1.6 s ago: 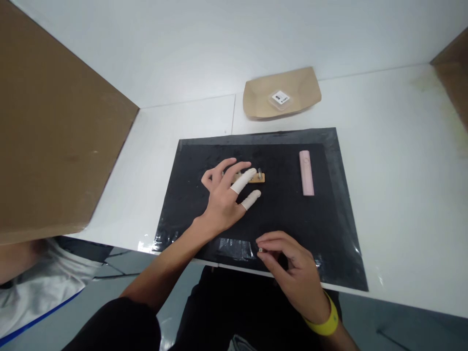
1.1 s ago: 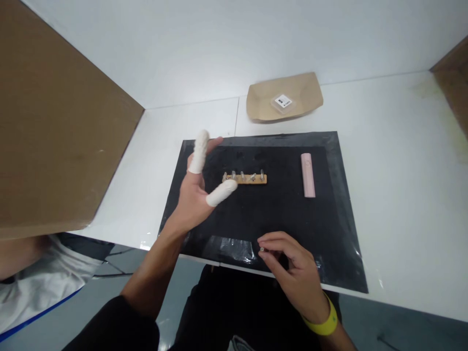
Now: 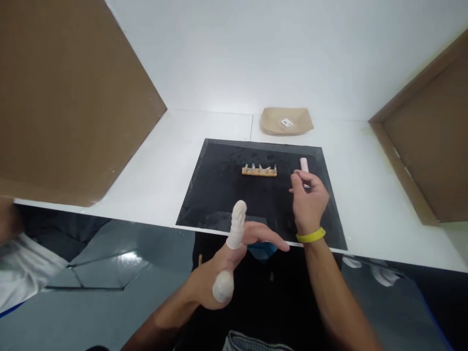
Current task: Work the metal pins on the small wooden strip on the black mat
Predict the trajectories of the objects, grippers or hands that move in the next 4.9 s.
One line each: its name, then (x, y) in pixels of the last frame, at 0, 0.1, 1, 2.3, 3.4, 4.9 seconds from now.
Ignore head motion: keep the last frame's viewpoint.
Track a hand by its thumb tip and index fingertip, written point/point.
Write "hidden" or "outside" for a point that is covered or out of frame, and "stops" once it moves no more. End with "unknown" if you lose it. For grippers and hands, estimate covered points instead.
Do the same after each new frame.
right hand: (292, 178)/(291, 177) (302, 181)/(302, 181) (311, 197)/(310, 198) (308, 197)/(307, 199) stops

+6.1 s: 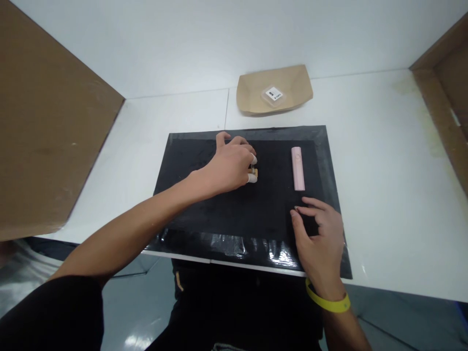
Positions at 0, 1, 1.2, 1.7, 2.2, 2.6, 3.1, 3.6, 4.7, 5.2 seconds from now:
left hand: (250, 172)/(250, 174) (248, 177)/(257, 164) (250, 176)/(253, 166) (255, 178)/(252, 169) (249, 170)/(247, 171) (232, 158)/(245, 164) (246, 165)/(250, 167) (245, 164)/(252, 165) (259, 179)/(251, 169) (251, 175)/(248, 173)

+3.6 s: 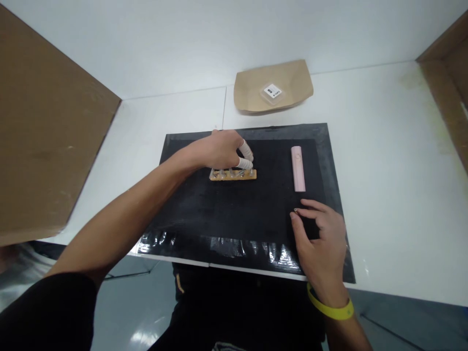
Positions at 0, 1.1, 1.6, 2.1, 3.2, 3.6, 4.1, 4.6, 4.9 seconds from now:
left hand: (243, 164)/(250, 166) (258, 180)/(250, 170) (250, 176)/(247, 174) (250, 180)/(252, 171) (257, 183)/(249, 171) (253, 176)/(247, 175) (256, 182)/(249, 173) (254, 172)/(250, 172) (245, 169)/(249, 176)

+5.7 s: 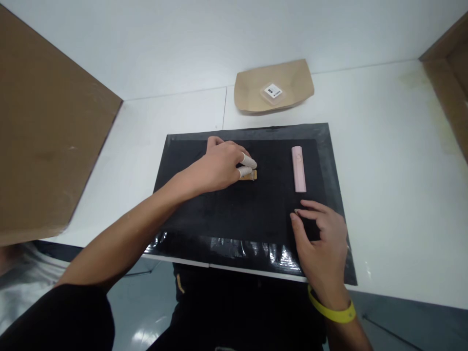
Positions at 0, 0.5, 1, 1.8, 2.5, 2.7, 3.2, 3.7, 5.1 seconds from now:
left hand: (244, 168)/(252, 175) (248, 181)/(244, 179) (248, 178)/(251, 175) (259, 172)/(254, 176) (244, 166)/(247, 166) (241, 176)/(246, 176) (244, 178)/(246, 179) (243, 188)/(248, 157) (253, 178)/(252, 166)

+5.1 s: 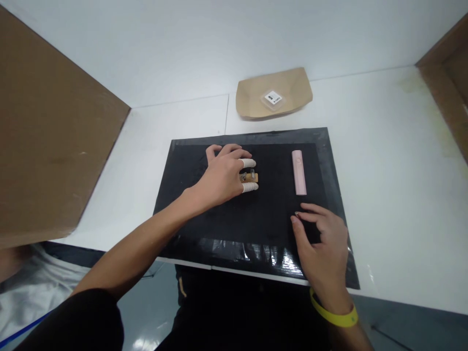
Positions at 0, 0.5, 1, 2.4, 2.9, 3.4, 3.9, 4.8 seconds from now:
small metal pin: (253, 173) (253, 173) (253, 173) hidden (215, 152) (189, 177) (193, 183) (192, 189)
left hand: (254, 182)/(253, 170) (253, 179)/(253, 175) (255, 179)/(256, 169) (233, 163)/(261, 174) (212, 149)/(213, 152) (181, 178)/(187, 180) (188, 186)/(194, 186) (187, 191)/(192, 190)
right hand: (296, 216)/(296, 216) (297, 216)/(296, 216) (297, 216)/(297, 216) (296, 218)/(298, 217) (297, 221)/(299, 220) (292, 220)/(304, 222) (291, 221)/(300, 220) (294, 220)/(299, 219)

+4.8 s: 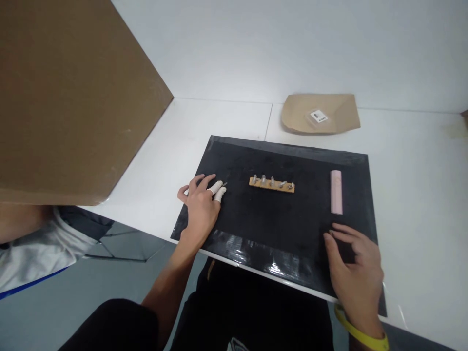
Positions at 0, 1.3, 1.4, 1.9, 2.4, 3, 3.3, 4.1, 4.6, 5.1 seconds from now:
small metal pin: (224, 184) hidden hidden hidden hidden (287, 188) (293, 190) (293, 185) stops
left hand: (220, 186)/(223, 185) (277, 180)/(285, 188) (277, 181)/(284, 189) (284, 186)/(287, 192) (284, 191)/(290, 186) (275, 192)/(276, 201) (287, 190)/(289, 193) (289, 188)/(290, 192) (285, 185)/(285, 189) (283, 185)/(288, 173)

